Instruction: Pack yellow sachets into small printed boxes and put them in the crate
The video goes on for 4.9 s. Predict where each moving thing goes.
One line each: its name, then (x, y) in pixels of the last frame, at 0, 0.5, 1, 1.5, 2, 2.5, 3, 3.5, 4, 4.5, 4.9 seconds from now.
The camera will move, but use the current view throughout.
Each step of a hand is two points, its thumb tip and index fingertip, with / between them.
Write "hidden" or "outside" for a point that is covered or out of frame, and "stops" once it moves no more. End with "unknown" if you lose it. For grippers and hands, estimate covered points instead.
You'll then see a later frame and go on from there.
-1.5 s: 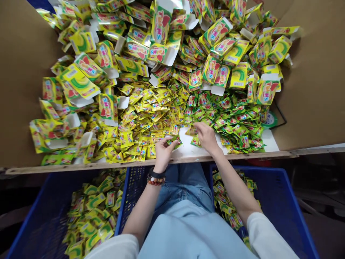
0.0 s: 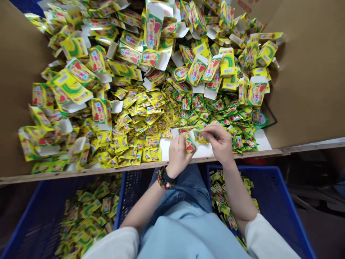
small printed watermelon box: (189, 142) (194, 155) (195, 155) (187, 154) (187, 153) hidden hidden hidden hidden hidden hidden
bunch of yellow and green sachets: hidden hidden hidden hidden hidden hidden (168, 135) (195, 153) (195, 156) (198, 159) (215, 153)
left hand: (192, 147)/(189, 134) (200, 161)/(196, 146) (199, 159)/(194, 149) (196, 159)/(190, 145) (193, 158)/(187, 145) (176, 148)/(178, 139) (166, 134)/(168, 133) (192, 151)/(193, 147) (193, 150)/(195, 151) (199, 153)/(196, 155) (193, 135)/(192, 133)
right hand: (205, 133)/(202, 134) (195, 147)/(189, 140) (196, 151)/(199, 136) (189, 158)/(186, 148) (188, 160)/(183, 147) (222, 165)/(218, 161) (207, 139)/(204, 138) (200, 152)/(196, 152) (201, 156)/(196, 156) (200, 155)/(198, 150) (216, 150)/(215, 149)

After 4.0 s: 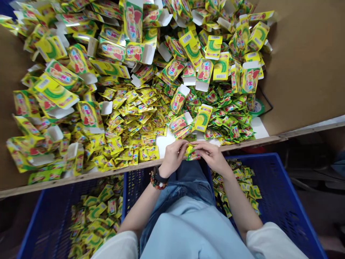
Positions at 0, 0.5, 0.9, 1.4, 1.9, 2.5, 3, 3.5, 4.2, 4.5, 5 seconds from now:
small printed watermelon box: (180, 123) (180, 123) (181, 122) (190, 136) (194, 148) (190, 149) (188, 151) (189, 151) hidden hidden hidden
bunch of yellow and green sachets: (190, 151) (193, 153) (210, 146) (212, 132) hidden hidden hidden hidden hidden hidden hidden
bunch of yellow and green sachets: hidden hidden hidden hidden hidden hidden hidden hidden hidden (164, 130) (178, 137)
left hand: (188, 145)/(191, 146) (194, 147)/(192, 150) (187, 130)/(186, 128) (190, 141)/(189, 126) (199, 151)/(194, 138) (196, 153)/(189, 141) (195, 154)/(188, 140) (199, 159)/(193, 142) (157, 132)/(161, 133) (159, 133)/(161, 136) (179, 146)/(177, 140)
right hand: (196, 150)/(191, 151) (195, 149)/(193, 144) (211, 142)/(211, 142) (217, 132)/(215, 130) (199, 140)/(194, 133) (196, 148)/(199, 132) (189, 148)/(185, 141) (200, 157)/(193, 151) (215, 116)/(212, 116) (197, 130)/(196, 130) (181, 140)/(178, 136)

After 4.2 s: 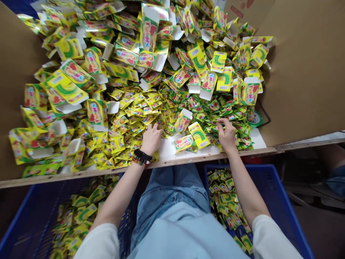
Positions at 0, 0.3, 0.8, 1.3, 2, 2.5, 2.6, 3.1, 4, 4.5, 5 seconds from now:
small printed watermelon box: (183, 122) (183, 122) (183, 122) (185, 124) (192, 151) (190, 155) (190, 155) (186, 155) hidden hidden hidden
bunch of yellow and green sachets: hidden (166, 133) (180, 141) (216, 139) (195, 143) hidden hidden hidden hidden hidden hidden
bunch of yellow and green sachets: hidden hidden hidden hidden hidden hidden hidden hidden hidden (171, 148) (178, 155)
left hand: (159, 135)/(163, 136) (162, 136)/(163, 138) (182, 150)/(179, 143) (187, 129)/(184, 118) (197, 155)/(191, 141) (197, 159)/(188, 147) (197, 160)/(189, 148) (193, 159)/(186, 145) (152, 144)/(147, 139) (168, 143)/(171, 143) (179, 157)/(182, 152)
right hand: (217, 124)/(214, 124) (200, 136)/(198, 135) (183, 143)/(181, 140) (215, 137)/(216, 137) (196, 143)/(191, 139) (192, 150)/(195, 134) (189, 152)/(187, 140) (187, 154)/(181, 147) (167, 136)/(163, 132) (172, 148)/(175, 145) (181, 156)/(179, 146)

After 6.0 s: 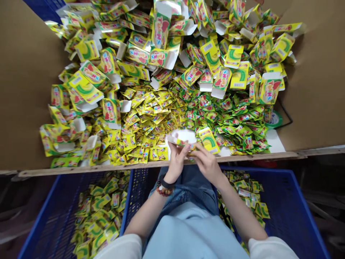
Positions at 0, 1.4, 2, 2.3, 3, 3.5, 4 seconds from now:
small printed watermelon box: (180, 142) (197, 157) (196, 156) (194, 158) (193, 151) hidden hidden
left hand: (186, 144)/(173, 131) (203, 161)/(198, 146) (202, 162)/(195, 146) (201, 161)/(196, 147) (201, 163)/(196, 145) (167, 125)/(170, 125) (180, 133)/(178, 132)
right hand: (194, 155)/(187, 154) (200, 152)/(196, 145) (194, 160)/(190, 150) (195, 153)/(191, 146) (198, 162)/(191, 151) (222, 133)/(217, 130) (193, 140)/(192, 141)

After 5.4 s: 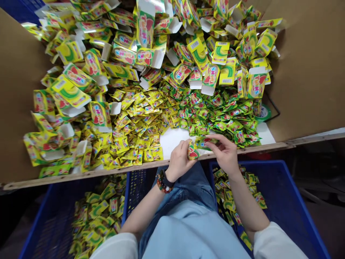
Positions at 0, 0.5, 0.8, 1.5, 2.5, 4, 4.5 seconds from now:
small yellow box with green arc: (193, 150) (195, 155) (190, 154) (191, 157) hidden hidden hidden
left hand: (194, 157)/(193, 142) (199, 159)/(196, 146) (196, 157)/(190, 144) (197, 163)/(189, 148) (177, 145)/(173, 139) (180, 140)/(176, 139) (175, 150)/(178, 138)
right hand: (208, 143)/(206, 139) (199, 148)/(192, 146) (191, 149)/(186, 148) (190, 156)/(185, 146) (225, 159)/(221, 157) (190, 136)/(189, 138) (188, 144)/(188, 143)

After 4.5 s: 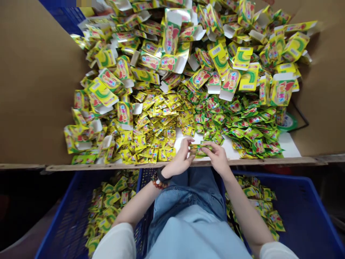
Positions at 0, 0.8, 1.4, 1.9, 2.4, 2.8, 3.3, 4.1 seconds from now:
small printed watermelon box: (125, 114) (135, 117) (193, 148) (202, 148) (200, 154) (204, 155) (200, 153) hidden
bunch of yellow and green sachets: (199, 148) (226, 145) (200, 138) hidden hidden hidden hidden hidden
left hand: (189, 152)/(193, 140) (143, 118)/(139, 118) (196, 132)/(200, 131) (203, 152)/(200, 137) (207, 158)/(195, 145) (206, 159)/(202, 145) (205, 158)/(202, 146) (170, 134)/(176, 128)
right hand: (202, 147)/(202, 146) (232, 143)/(232, 142) (209, 141)/(201, 142) (207, 138)/(199, 135) (205, 147)/(203, 135) (201, 153)/(197, 146) (198, 158)/(191, 149) (194, 132)/(192, 133)

